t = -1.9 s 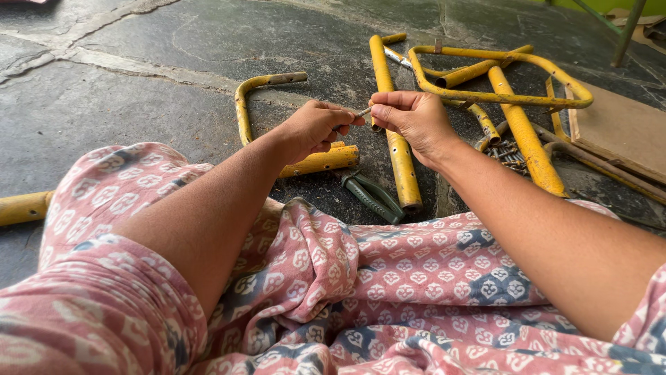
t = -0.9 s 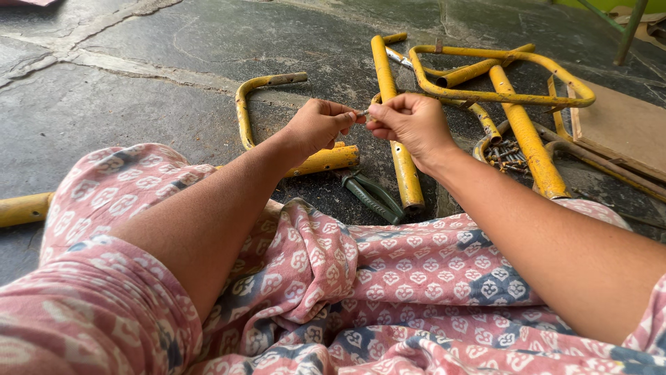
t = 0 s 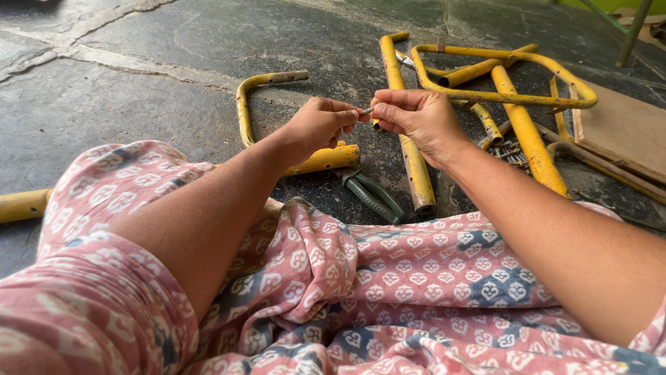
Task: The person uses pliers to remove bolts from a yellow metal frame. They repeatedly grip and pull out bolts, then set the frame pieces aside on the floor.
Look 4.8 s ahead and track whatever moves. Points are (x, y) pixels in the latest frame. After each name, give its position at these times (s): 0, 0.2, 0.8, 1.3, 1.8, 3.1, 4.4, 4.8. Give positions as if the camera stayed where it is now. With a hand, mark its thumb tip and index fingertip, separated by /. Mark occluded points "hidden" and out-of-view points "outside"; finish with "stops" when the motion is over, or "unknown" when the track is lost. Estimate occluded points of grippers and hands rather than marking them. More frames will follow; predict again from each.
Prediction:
right hand: (381, 108)/(376, 98) (381, 103)/(375, 98) (381, 103)/(377, 92) (400, 77)/(390, 121) (407, 126)/(390, 92) (383, 145)/(384, 136) (404, 97)/(393, 117) (407, 135)/(395, 104)

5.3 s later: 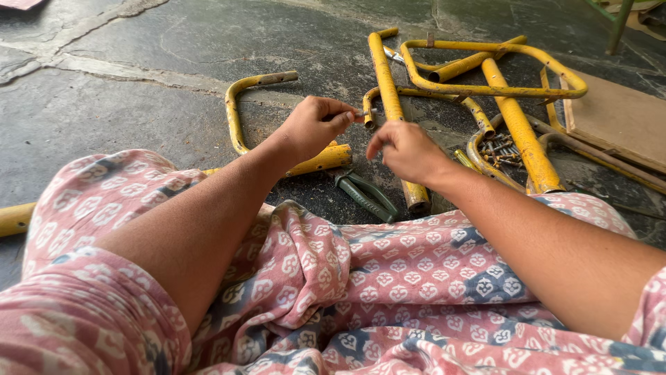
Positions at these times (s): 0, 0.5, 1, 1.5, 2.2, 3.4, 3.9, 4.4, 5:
small metal bolt with nut: (365, 114) (364, 122) (367, 123) (372, 130) (495, 135) hidden hidden hidden hidden
green-handled pliers: (361, 193) (361, 193) (361, 193) (361, 193) (361, 193) (359, 185) (379, 193) (372, 182) (375, 207)
U-shaped yellow metal tube: (232, 115) (232, 115) (232, 115) (232, 115) (232, 115) (233, 112) (216, 85) (229, 66) (246, 53)
thick straight yellow pipe with holes: (210, 177) (210, 177) (210, 177) (210, 177) (210, 177) (210, 177) (224, 182) (235, 168) (249, 175)
left hand: (351, 116)/(357, 117) (353, 123)/(356, 120) (356, 126)/(360, 125) (357, 139)/(368, 128) (341, 141)/(349, 109) (237, 116)/(220, 129) (234, 116)/(228, 118) (256, 84)/(251, 95) (263, 49)/(264, 66)
right hand: (381, 145)/(363, 150) (371, 108)/(374, 130) (372, 125)/(375, 130) (378, 125)/(376, 149) (510, 143)/(501, 143) (378, 207)/(367, 175) (408, 210)/(385, 186) (396, 204)/(386, 187) (366, 141)/(364, 137)

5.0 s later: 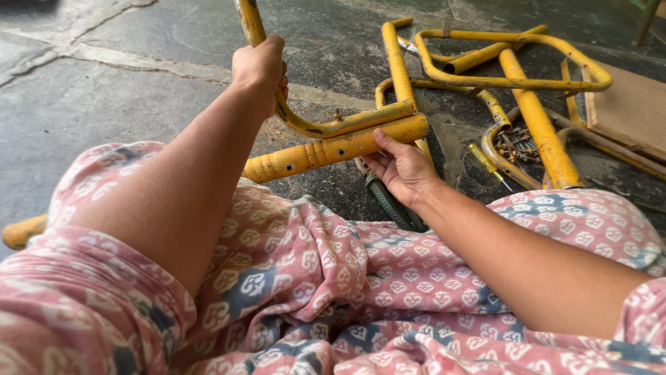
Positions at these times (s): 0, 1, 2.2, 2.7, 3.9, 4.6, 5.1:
U-shaped yellow metal tube: (260, 47) (290, 38) (424, 45) (347, 29) (299, 67) (304, 69) (446, 63)
thick straight yellow pipe with holes: (265, 168) (288, 171) (304, 179) (310, 180) (324, 179) stops
left hand: (277, 42)/(278, 60) (314, 28)/(311, 53) (359, 156)/(326, 156) (403, 121)/(384, 134) (319, 103)/(317, 121) (330, 100)/(321, 115) (440, 66)/(450, 58)
right hand: (379, 135)/(377, 131) (394, 134)/(391, 132) (411, 152)/(398, 144) (412, 151)/(402, 149) (410, 160)/(398, 157) (372, 172)/(364, 171) (377, 175)/(368, 171)

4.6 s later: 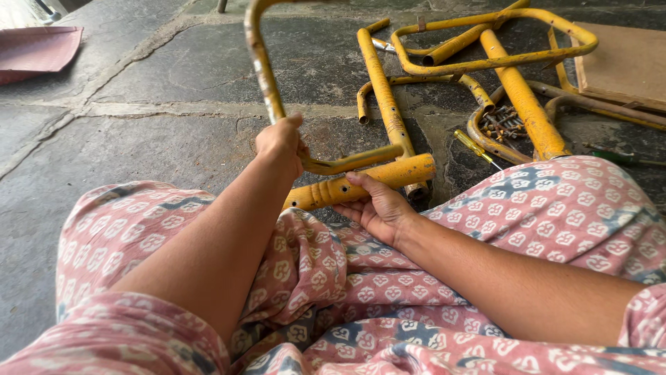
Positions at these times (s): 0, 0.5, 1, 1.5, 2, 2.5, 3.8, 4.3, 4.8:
U-shaped yellow metal tube: (270, 92) (399, 59) (373, 59) (370, 69) (347, 74) (319, 60) (278, 88) (355, 61) (369, 78)
thick straight yellow pipe with holes: (297, 199) (293, 199) (280, 203) (282, 203) (284, 201) (281, 202) (283, 206) (294, 202) (288, 201)
left hand: (301, 115)/(297, 131) (393, 63)/(405, 52) (349, 147)/(330, 149) (347, 177)/(319, 188) (347, 156)/(343, 169) (360, 124)/(357, 146) (300, 85)/(295, 109) (363, 54)/(369, 66) (383, 72)/(373, 86)

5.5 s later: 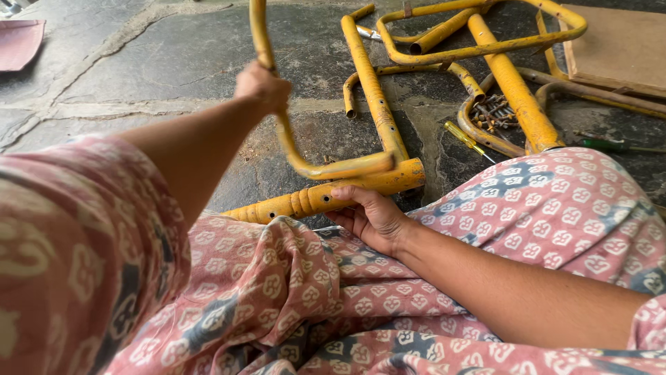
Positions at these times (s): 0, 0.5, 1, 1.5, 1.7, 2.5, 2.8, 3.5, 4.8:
green-handled pliers: hidden hidden (366, 199) (366, 199) (366, 199) (366, 199) (366, 199) (350, 187) (313, 136)
U-shaped yellow metal tube: (268, 73) (245, 70) (243, 67) (217, 88) (206, 76) (238, 84) (238, 88) (236, 89) (243, 92)
thick straight yellow pipe with holes: (267, 210) (265, 211) (265, 208) (236, 205) (221, 199) (237, 209) stops
left hand: (285, 86)/(274, 78) (258, 75)/(247, 68) (253, 68)/(243, 61) (234, 64)/(235, 95) (224, 55)/(226, 80) (256, 70)/(250, 103) (256, 77)/(252, 107) (251, 76)/(252, 103) (267, 98)/(264, 124)
right hand: (338, 190)/(330, 186) (340, 183)/(334, 182) (351, 157)/(371, 158) (323, 149)/(330, 143) (302, 151)/(312, 127) (305, 152)/(304, 143) (304, 153)/(313, 143) (352, 210)/(369, 189) (360, 130)/(347, 123)

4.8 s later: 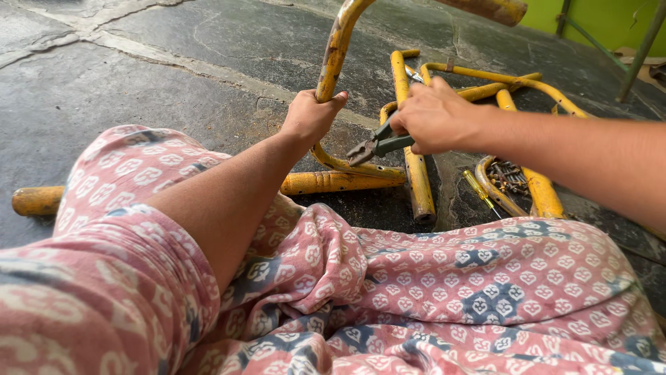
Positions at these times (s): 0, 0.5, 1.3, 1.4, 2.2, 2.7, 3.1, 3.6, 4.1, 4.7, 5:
green-handled pliers: (383, 142) (374, 140) (368, 140) (368, 139) (364, 145) (433, 179) (441, 201) stops
right hand: (417, 151)/(407, 142) (412, 140)/(393, 129) (404, 127)/(381, 114) (400, 127)/(368, 104) (378, 124)/(353, 131) (425, 182)/(448, 184) (359, 162)/(374, 160) (348, 169)/(349, 160) (345, 169)/(350, 160) (345, 172)/(357, 158) (346, 168)/(353, 163)

